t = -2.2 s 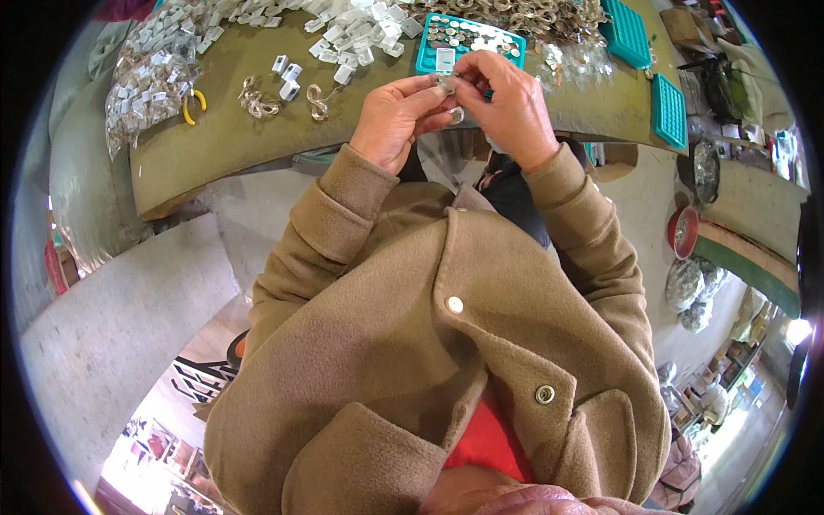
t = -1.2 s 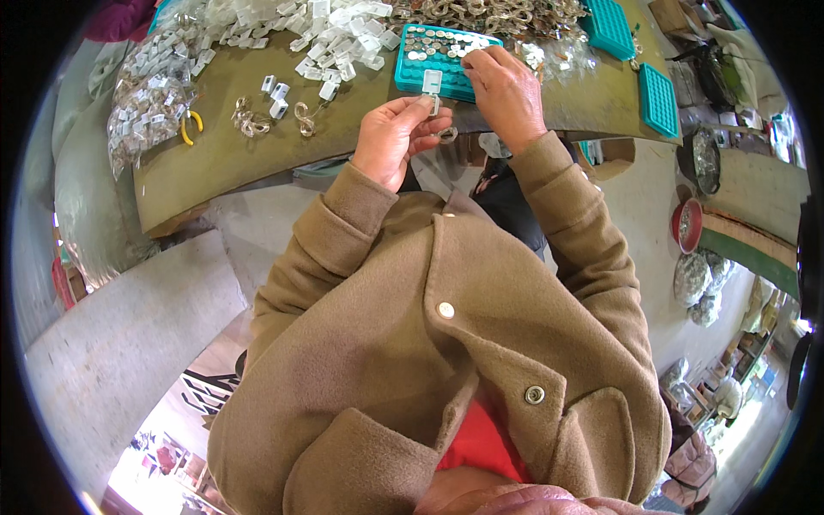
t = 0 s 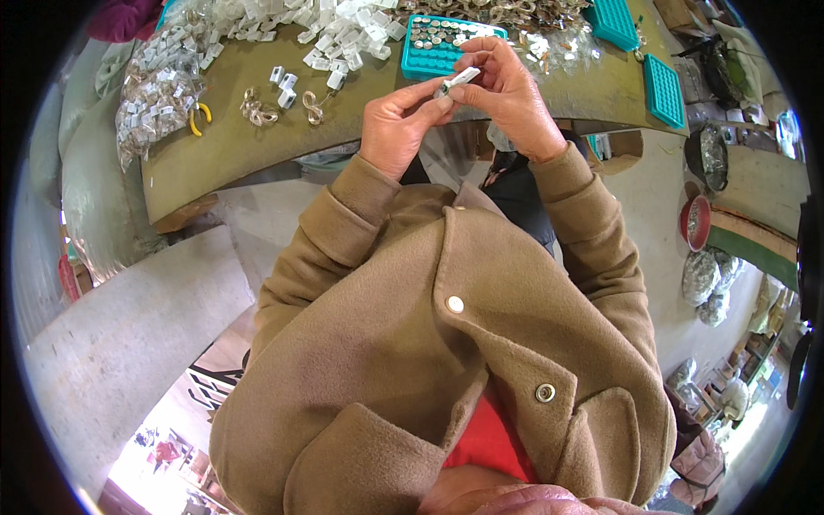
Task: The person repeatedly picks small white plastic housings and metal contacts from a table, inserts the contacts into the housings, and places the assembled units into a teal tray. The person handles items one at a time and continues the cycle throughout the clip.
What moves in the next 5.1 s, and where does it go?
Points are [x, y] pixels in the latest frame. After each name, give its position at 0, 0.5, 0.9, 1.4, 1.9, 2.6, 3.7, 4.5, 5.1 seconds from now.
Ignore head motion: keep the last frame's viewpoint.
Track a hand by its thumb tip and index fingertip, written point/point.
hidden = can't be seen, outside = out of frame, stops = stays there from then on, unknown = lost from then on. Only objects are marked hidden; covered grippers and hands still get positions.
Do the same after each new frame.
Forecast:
white plastic housing with coiled LED wire: [455, 82] [459, 90] [452, 104] [476, 136] [485, 126] [476, 114] [462, 114] [450, 106] [437, 95]
left hand: [445, 99]/[447, 79] [438, 96]/[450, 91] [431, 94]/[448, 100] [462, 119]/[469, 130] [483, 122]/[493, 124] [462, 103]/[478, 118] [448, 104]/[463, 116] [439, 94]/[453, 109] [428, 89]/[436, 98]
right hand: [455, 84]/[459, 54] [457, 83]/[444, 93] [464, 107]/[446, 91] [478, 141]/[478, 115] [536, 122]/[537, 108] [507, 117]/[499, 103] [481, 112]/[483, 110] [469, 106]/[471, 103] [452, 90]/[451, 86]

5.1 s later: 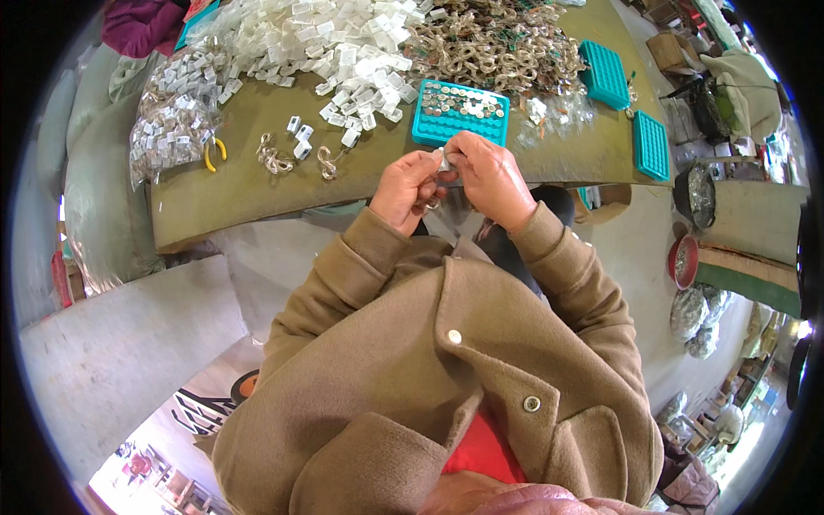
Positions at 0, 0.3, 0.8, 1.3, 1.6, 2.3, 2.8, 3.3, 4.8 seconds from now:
white plastic housing with coiled LED wire: [443, 161] [376, 129] [310, 143] [305, 138] stops
coiled LED wire with small green circuit board: hidden hidden hidden hidden [528, 33] [403, 95] [391, 132] [440, 192] [452, 196]
left hand: [435, 154]/[441, 163] [392, 135]/[383, 123] [315, 147]/[309, 126] [355, 146]/[362, 129] [435, 120]/[449, 112] [407, 89]/[404, 79] [388, 107]/[396, 107] [447, 151]/[447, 153] [371, 115]/[350, 122]
right hand: [457, 158]/[456, 154] [476, 91]/[472, 90] [520, 24]/[520, 23] [526, 19]/[527, 17] [528, 18]/[524, 14] [406, 64]/[405, 64] [406, 120]/[408, 114] [472, 144]/[464, 139] [458, 163]/[463, 168]

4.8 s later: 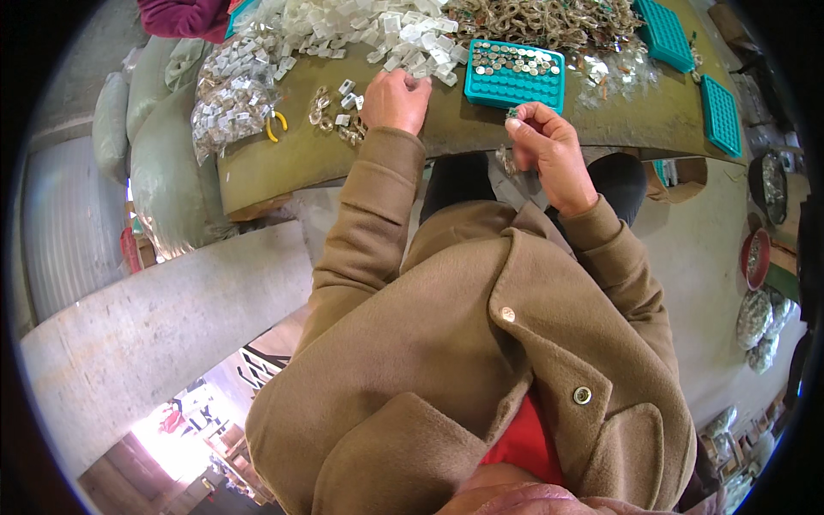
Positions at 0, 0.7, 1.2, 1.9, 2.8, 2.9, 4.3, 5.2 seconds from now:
coiled LED wire with small green circuit board: [507, 156] [497, 165] [509, 170] [510, 163] [508, 137] [509, 136] [525, 131] [514, 128]
white hinged plastic housing: hidden [478, 96] [478, 94] [493, 91] [470, 103] [471, 104] [507, 90] [509, 90]
left hand: [426, 78]/[406, 87] [464, 120]/[472, 99] [471, 116]/[478, 96] [485, 116]/[487, 94] [460, 106]/[473, 104] [460, 106]/[473, 105] [502, 104]/[514, 101] [506, 111]/[509, 99]
right hand: [512, 121]/[518, 127] [488, 116]/[485, 117] [499, 115]/[500, 120] [497, 112]/[499, 113] [501, 128]/[511, 126] [501, 128]/[511, 126] [548, 76]/[542, 67] [519, 108]/[526, 101]

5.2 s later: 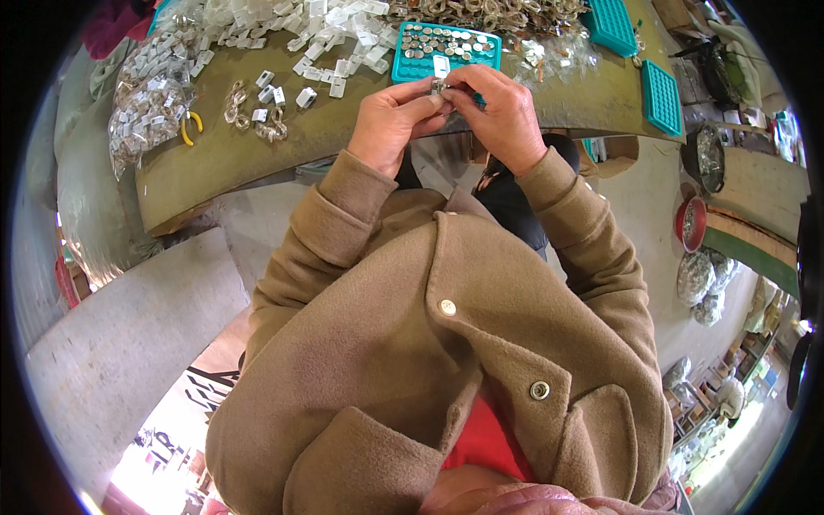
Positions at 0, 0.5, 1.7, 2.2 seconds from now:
right hand: [452, 92]/[459, 84] [448, 90]/[448, 85] [459, 82]/[451, 67] [457, 94]/[456, 88]

